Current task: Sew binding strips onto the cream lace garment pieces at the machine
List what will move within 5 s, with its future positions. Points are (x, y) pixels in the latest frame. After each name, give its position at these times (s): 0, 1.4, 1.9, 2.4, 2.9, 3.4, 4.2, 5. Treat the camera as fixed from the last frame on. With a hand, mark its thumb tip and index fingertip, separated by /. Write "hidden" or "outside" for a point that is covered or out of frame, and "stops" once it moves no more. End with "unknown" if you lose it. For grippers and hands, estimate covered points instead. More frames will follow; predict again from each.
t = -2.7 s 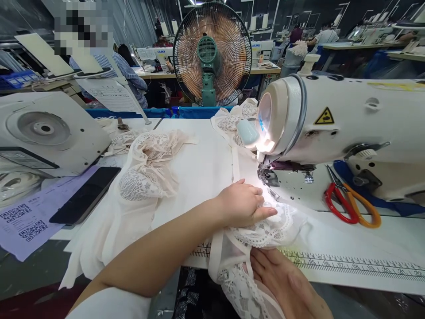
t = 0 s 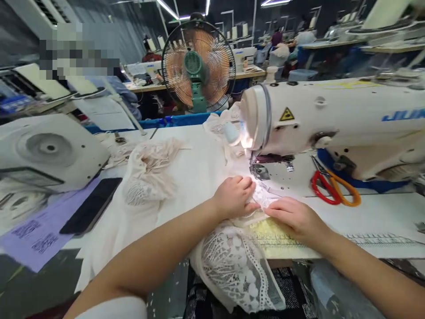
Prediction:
cream lace bra piece: (232, 232) (228, 224) (226, 212) (225, 203) (226, 194) (235, 192) (232, 187) (229, 193)
left hand: (259, 208)/(253, 186) (252, 204)/(255, 201) (246, 192)/(253, 192) (242, 182)/(249, 181) (239, 172)/(246, 171) (236, 175)/(244, 177) (241, 175)/(230, 169) (230, 175)/(227, 172)
right hand: (274, 214)/(263, 215) (268, 213)/(257, 207) (267, 212)/(257, 206) (268, 211)/(258, 205) (268, 209)/(256, 204) (266, 203)/(256, 200) (263, 193)/(257, 196) (252, 210)/(241, 209)

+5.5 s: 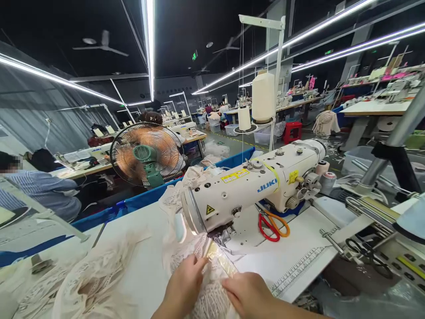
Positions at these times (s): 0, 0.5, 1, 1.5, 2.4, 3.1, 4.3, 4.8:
cream lace bra piece: (209, 284) (219, 295) (222, 303) (222, 297) (217, 275) (211, 264) (206, 247) (211, 254)
left hand: (193, 277)/(206, 264) (214, 277)/(217, 271) (227, 290)/(221, 266) (226, 274)/(220, 254) (225, 297)/(219, 270) (214, 287)/(208, 254) (203, 257)/(200, 237) (208, 254)/(209, 245)
right hand: (229, 297)/(225, 294) (235, 294)/(226, 280) (238, 292)/(232, 277) (234, 281)/(229, 268) (238, 281)/(231, 273) (232, 272)/(226, 262) (233, 275)/(225, 267) (239, 284)/(233, 278)

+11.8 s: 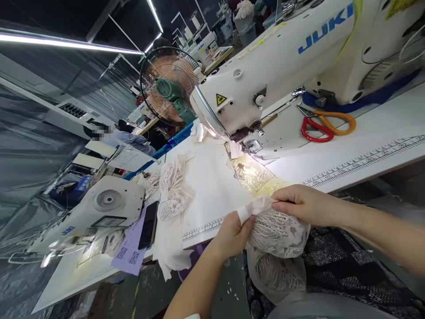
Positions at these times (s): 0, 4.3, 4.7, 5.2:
cream lace bra piece: (278, 235) (236, 203) (238, 199) (235, 196)
right hand: (272, 208)/(290, 212) (254, 193)/(238, 194) (242, 186)/(234, 181) (241, 185)/(238, 189)

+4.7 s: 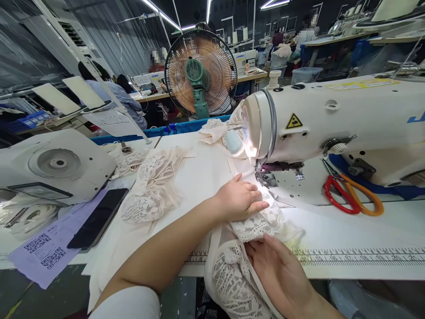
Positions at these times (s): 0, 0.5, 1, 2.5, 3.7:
cream lace bra piece: (242, 241) (240, 234) (239, 229) (242, 244) (236, 209)
left hand: (267, 207)/(261, 199) (268, 207)/(261, 193) (260, 203)/(254, 183) (262, 227)/(271, 221) (247, 185)/(256, 186)
right hand: (263, 234)/(249, 218) (259, 230)/(255, 233) (262, 228)/(239, 223) (290, 238)/(272, 228) (269, 211)/(263, 201)

